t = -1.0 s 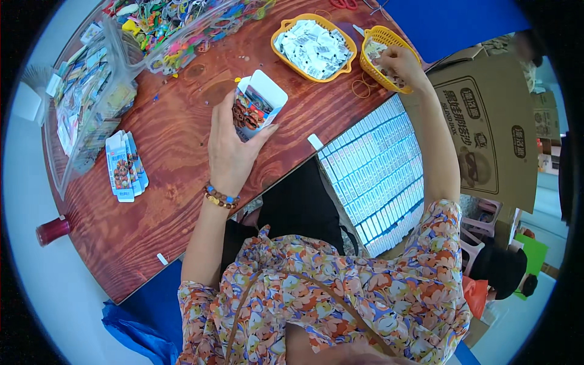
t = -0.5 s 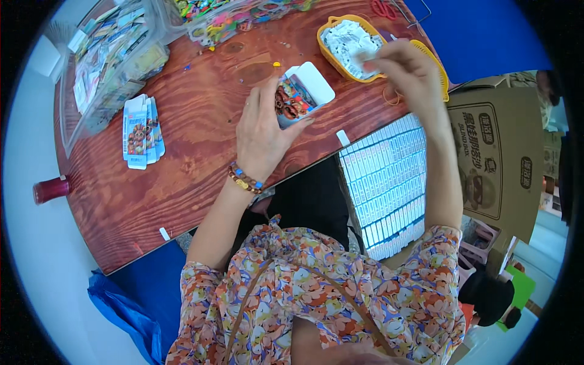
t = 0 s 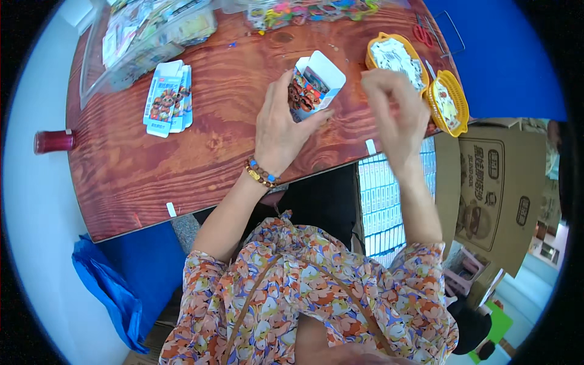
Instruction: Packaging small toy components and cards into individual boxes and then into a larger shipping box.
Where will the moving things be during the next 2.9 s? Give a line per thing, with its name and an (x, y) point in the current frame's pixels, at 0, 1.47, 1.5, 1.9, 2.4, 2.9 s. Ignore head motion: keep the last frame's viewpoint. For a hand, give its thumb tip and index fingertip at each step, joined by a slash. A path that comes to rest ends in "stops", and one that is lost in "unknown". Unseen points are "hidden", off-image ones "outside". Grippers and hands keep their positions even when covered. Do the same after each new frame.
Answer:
small blue cartoon-printed box: (311, 89) (297, 143) (297, 144) (298, 147) (298, 157) (332, 163)
left hand: (326, 115)/(292, 70) (288, 143)/(285, 118) (288, 143)/(285, 119) (292, 147)/(273, 114) (290, 149)/(293, 121) (320, 159)/(321, 132)
right hand: (364, 87)/(363, 74) (314, 115)/(303, 106) (313, 117)/(301, 109) (315, 127)/(303, 118) (318, 147)/(307, 123) (339, 184)/(331, 147)

